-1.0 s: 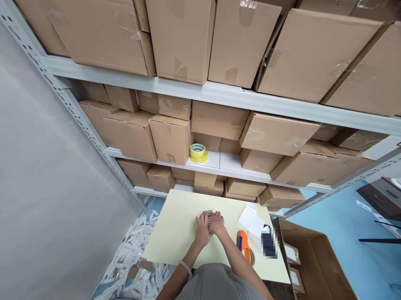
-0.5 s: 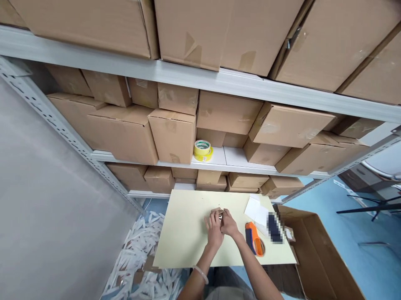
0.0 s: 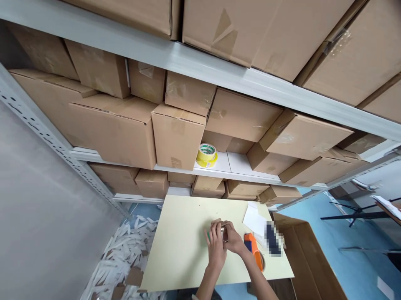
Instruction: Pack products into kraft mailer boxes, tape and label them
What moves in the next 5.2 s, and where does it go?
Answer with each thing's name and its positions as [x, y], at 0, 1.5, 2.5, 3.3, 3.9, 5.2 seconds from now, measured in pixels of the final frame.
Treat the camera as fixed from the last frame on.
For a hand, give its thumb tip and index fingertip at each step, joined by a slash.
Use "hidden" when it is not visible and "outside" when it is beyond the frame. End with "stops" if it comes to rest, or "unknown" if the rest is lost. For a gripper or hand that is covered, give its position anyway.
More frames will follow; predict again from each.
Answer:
small green and white product box: [219, 233] [227, 235] [206, 220] stops
light blue thermos bottle: hidden [265, 253] [260, 252] [278, 247] [258, 263] [271, 264]
thermos lid with strap: hidden [265, 251] [274, 246] [269, 213] [244, 232] [253, 257]
left hand: [218, 245]/[220, 223] [232, 247]/[230, 228] [235, 246]/[227, 223] [283, 248]/[268, 232] [257, 232]/[252, 227] [261, 243]/[252, 257]

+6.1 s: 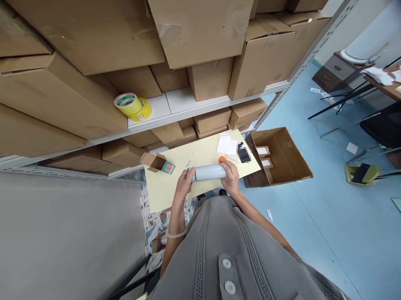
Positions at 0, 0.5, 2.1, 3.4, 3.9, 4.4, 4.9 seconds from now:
light blue thermos bottle: [211, 172] [218, 171] hidden [209, 167] [209, 167] [214, 164] [208, 165]
thermos lid with strap: [192, 174] [199, 179] [198, 166] [185, 168] [189, 166] [193, 156] [190, 144]
left hand: [195, 168]/[191, 176] [202, 168]/[203, 183] [192, 159]/[208, 170] [188, 168]/[187, 163] [192, 157]/[189, 170] [196, 153]/[194, 158] [196, 146]/[199, 141]
right hand: [226, 175]/[219, 164] [236, 168]/[228, 161] unknown

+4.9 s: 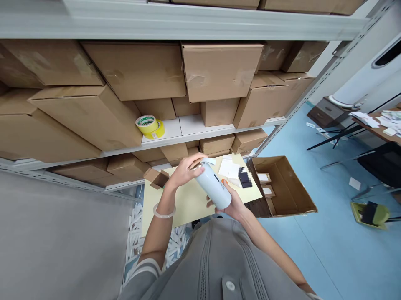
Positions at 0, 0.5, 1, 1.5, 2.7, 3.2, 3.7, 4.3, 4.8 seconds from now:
light blue thermos bottle: [214, 187] [212, 180] [205, 161] [181, 183] [155, 174] [151, 182] [156, 181] [163, 181] [165, 181]
thermos lid with strap: [200, 165] [191, 167] [205, 138] [180, 164] [160, 167] [155, 176] [159, 176] [163, 179] [165, 181]
left hand: [206, 168]/[207, 163] [196, 160]/[196, 166] [188, 166]/[204, 168] [181, 187]/[178, 179] [153, 210]/[157, 207] [167, 183]/[160, 180] [167, 184]/[159, 182] [165, 183]/[160, 182] [163, 191]/[158, 181]
right hand: [222, 181]/[212, 189] [225, 177]/[223, 182] [203, 180]/[201, 179] [188, 168]/[188, 170] [144, 173]/[151, 164] [139, 181]/[145, 173] [145, 182]/[151, 173] [154, 185]/[156, 179] [164, 178]/[163, 174]

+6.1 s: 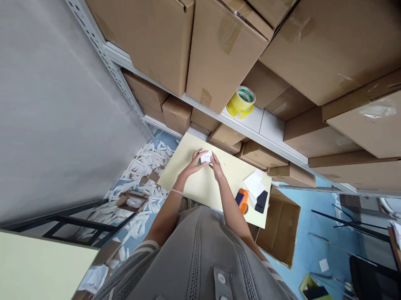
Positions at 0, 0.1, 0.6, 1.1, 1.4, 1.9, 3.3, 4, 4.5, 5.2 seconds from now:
small green and white product box: [205, 157] [205, 157] [200, 151] [201, 148] [197, 149] stops
left hand: [207, 162]/[207, 153] [206, 161]/[207, 152] [202, 151]/[196, 141] [201, 152]/[194, 141] [183, 206]/[169, 194] unknown
right hand: [211, 155]/[210, 151] [211, 155]/[210, 152] [207, 149]/[205, 146] [207, 147]/[208, 143] [219, 192]/[219, 176] [173, 286]/[160, 261] outside unknown

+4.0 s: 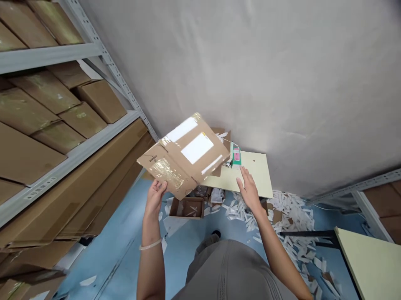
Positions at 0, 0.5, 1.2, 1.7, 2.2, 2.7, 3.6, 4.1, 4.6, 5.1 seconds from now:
kraft mailer box with white labels: [184, 155] [354, 246] outside outside outside hidden outside outside outside outside
left hand: [168, 182]/[165, 178] [278, 224]/[269, 210] outside outside outside outside outside outside outside outside
right hand: [238, 180]/[241, 167] [388, 264]/[361, 245] outside outside outside outside outside outside outside outside

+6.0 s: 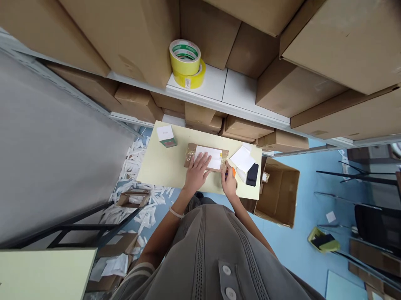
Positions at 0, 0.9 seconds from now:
right hand: [223, 172]/[227, 162] [235, 181]/[239, 178]

